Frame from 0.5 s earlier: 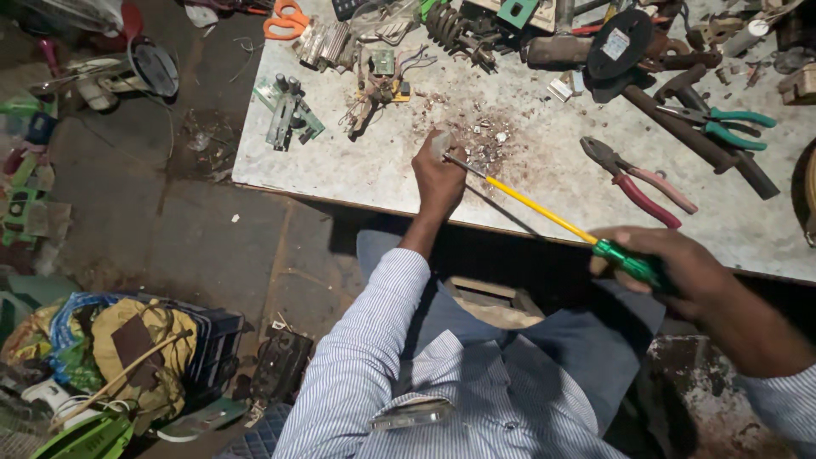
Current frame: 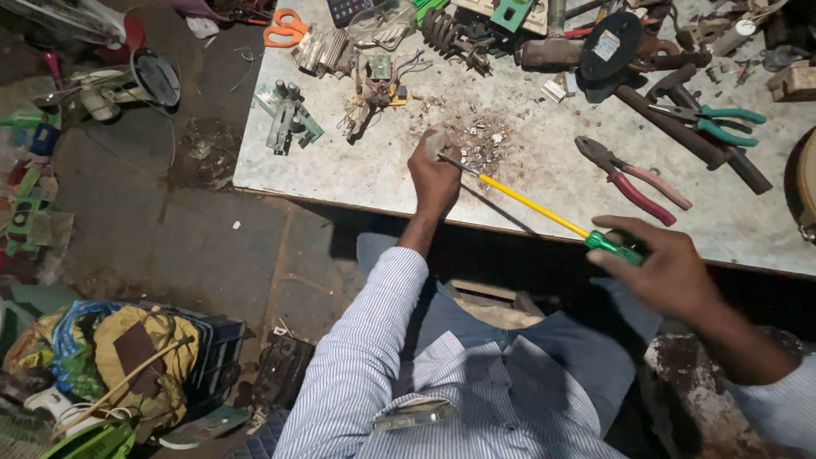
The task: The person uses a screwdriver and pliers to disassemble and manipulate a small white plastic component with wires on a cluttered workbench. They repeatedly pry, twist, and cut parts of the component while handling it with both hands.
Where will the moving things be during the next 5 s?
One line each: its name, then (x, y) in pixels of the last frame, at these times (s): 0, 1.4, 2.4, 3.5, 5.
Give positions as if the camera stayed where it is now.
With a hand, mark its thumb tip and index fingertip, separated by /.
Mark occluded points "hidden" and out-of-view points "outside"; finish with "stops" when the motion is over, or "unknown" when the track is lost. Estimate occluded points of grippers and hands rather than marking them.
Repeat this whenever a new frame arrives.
yellow screwdriver with green handle: (553, 218) (563, 205) (572, 197) (566, 179) (578, 158)
right hand: (600, 253)/(600, 222) (605, 226)/(610, 217) (596, 214)/(611, 191) (581, 189)/(589, 182) (562, 160)/(562, 152)

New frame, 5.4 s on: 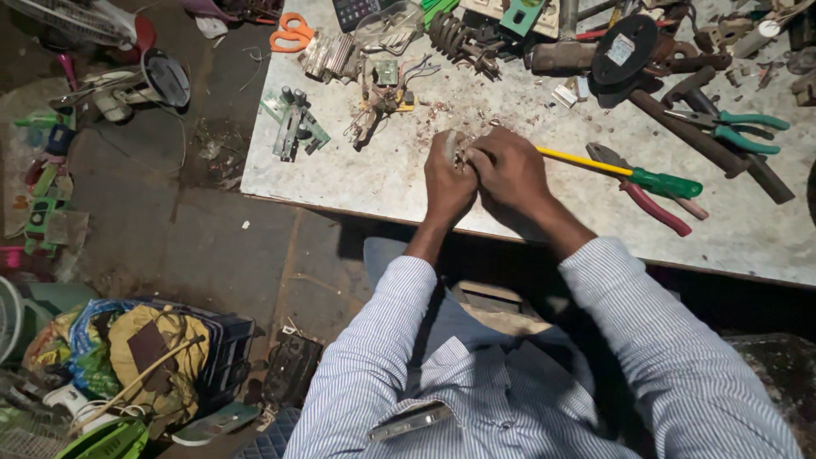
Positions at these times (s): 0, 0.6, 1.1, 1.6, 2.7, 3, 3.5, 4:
dark smartphone: (411, 422) (411, 422) (411, 422) (411, 422) (411, 422) (411, 422) (406, 438) (412, 413)
right hand: (470, 153)/(471, 148) (467, 157)/(471, 150) (464, 153)/(468, 149) (465, 153)/(468, 149) (470, 153)/(478, 141) (468, 225)/(462, 209) (449, 448)/(427, 425) (457, 372)/(431, 369)

